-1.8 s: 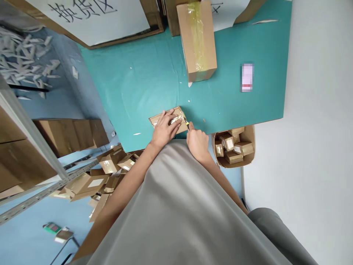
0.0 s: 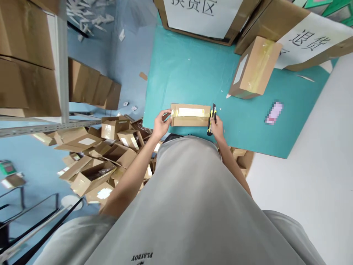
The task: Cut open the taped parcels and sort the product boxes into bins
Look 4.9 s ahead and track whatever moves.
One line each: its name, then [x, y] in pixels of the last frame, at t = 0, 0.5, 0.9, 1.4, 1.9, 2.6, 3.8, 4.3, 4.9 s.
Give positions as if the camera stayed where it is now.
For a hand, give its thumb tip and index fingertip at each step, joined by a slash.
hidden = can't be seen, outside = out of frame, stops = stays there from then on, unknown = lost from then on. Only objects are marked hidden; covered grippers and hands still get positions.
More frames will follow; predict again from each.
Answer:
small cardboard parcel with white label: [190, 116] [200, 113] [200, 113] [201, 112] [200, 118] [203, 113] [199, 112] [195, 120] [198, 112]
black and yellow utility knife: [212, 120] [225, 115] [219, 113] [224, 110] [226, 116] [230, 125] stops
clear plastic cushioning wrap: hidden hidden hidden [200, 114] [200, 114] [200, 114] [196, 111] [198, 84] [212, 57]
left hand: [174, 116]/[172, 113] [184, 111]/[183, 108] [188, 112]/[185, 107] [189, 109]/[185, 113] [185, 126]/[188, 105] [186, 121]/[195, 97] [183, 108]/[182, 99] [196, 96]/[199, 78] [196, 87]/[200, 72]
right hand: [211, 117]/[208, 119] [223, 120]/[223, 113] [219, 117]/[220, 110] [223, 113]/[225, 110] unknown

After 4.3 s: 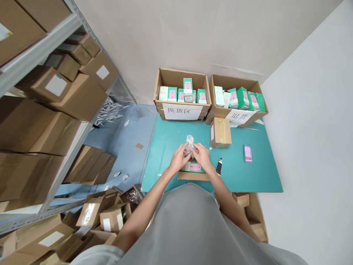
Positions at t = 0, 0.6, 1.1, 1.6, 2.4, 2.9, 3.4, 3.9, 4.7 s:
clear plastic cushioning wrap: [190, 146] [195, 130] stops
green and pink product box: [193, 167] [193, 167] [193, 167] [192, 164] [199, 151] [194, 152] [184, 153] [193, 157] [209, 162]
left hand: [190, 153]/[190, 143] [189, 147]/[190, 139] [183, 168]/[187, 164] [182, 163]/[187, 160] [191, 163]/[185, 154] [183, 159]/[187, 160] [183, 170]/[176, 162] [185, 170]/[182, 163] [199, 175]/[190, 167]
right hand: [192, 149]/[189, 145] [198, 164]/[195, 161] [201, 170]/[197, 164] [201, 167]/[196, 161] [211, 145]/[211, 141] [200, 135]/[200, 133] [186, 142]/[193, 138] [198, 142]/[199, 138] [214, 146]/[214, 143]

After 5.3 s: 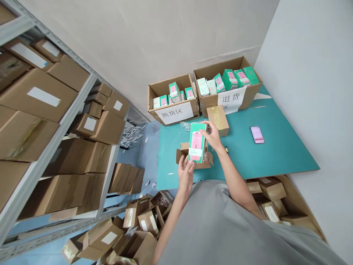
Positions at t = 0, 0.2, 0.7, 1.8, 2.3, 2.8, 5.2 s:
green and pink product box: [197, 143] [198, 143] [194, 145] [194, 147] [191, 148] [192, 157] [202, 145]
left hand: [193, 159]/[184, 154] [193, 159]/[189, 154] [192, 159]/[182, 154] [184, 157]/[188, 158] [187, 153]/[190, 153] unknown
right hand: [198, 130]/[200, 125] [199, 130]/[199, 124] [197, 131]/[196, 126] [198, 130]/[198, 130] [188, 149]/[188, 146] [195, 170]/[189, 164] [208, 140]/[204, 143]

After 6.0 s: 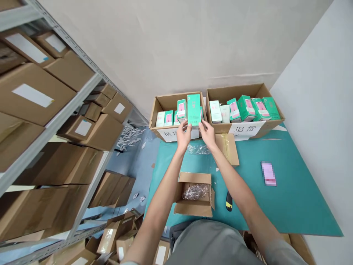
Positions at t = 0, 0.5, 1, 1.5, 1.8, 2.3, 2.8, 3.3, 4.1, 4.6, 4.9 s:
small cardboard parcel with white label: [195, 194] [195, 194] [195, 194] [195, 194] [195, 194] [195, 194] [195, 194] [195, 194] [189, 192] [141, 238] outside
clear plastic cushioning wrap: [198, 149] [198, 149] [198, 149] [198, 149] [198, 149] [200, 150] [200, 160] [189, 198] [192, 194] [148, 233] outside
left hand: [191, 122]/[189, 119] [189, 144]/[189, 142] [172, 185]/[179, 185] unknown
right hand: [199, 123]/[199, 119] [203, 144]/[203, 141] [218, 192]/[218, 191] [205, 174]/[206, 173] [203, 162]/[206, 157] [203, 155]/[205, 145] [201, 161]/[202, 161] [193, 203]/[188, 201] [206, 189]/[207, 188] [165, 213]/[169, 210] outside/[102, 262]

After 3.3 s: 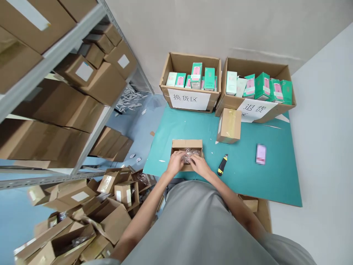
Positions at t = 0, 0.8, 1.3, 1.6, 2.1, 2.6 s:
small cardboard parcel with white label: [187, 154] [188, 153] [145, 175] [82, 213] outside hidden
clear plastic cushioning wrap: [188, 157] [188, 157] [146, 178] [84, 215] hidden hidden
right hand: [190, 161]/[186, 159] [203, 154]/[203, 155] [164, 164]/[167, 164] [96, 195]/[105, 190] [44, 263]/[58, 247] [166, 181]/[169, 179]

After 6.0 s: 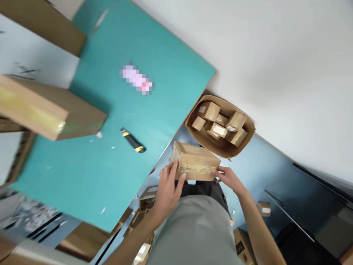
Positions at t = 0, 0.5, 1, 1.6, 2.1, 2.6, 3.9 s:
taped brown cardboard parcel: [196, 162] [127, 177] [124, 175] stops
taped brown cardboard parcel: [199, 124] [199, 124] [199, 124] [199, 124] [200, 124] [207, 152] [110, 184]
left hand: [184, 176]/[180, 160] [103, 175]/[101, 172] [204, 148]/[203, 141] [199, 134]/[193, 126] [202, 130]/[196, 126] [201, 163]/[194, 155] [158, 166]/[156, 159]
right hand: [211, 172]/[210, 174] [131, 209]/[141, 204] [198, 163]/[198, 163] [205, 142]/[203, 142] [210, 142]/[207, 142] [219, 160]/[217, 157] [176, 159]/[178, 150]

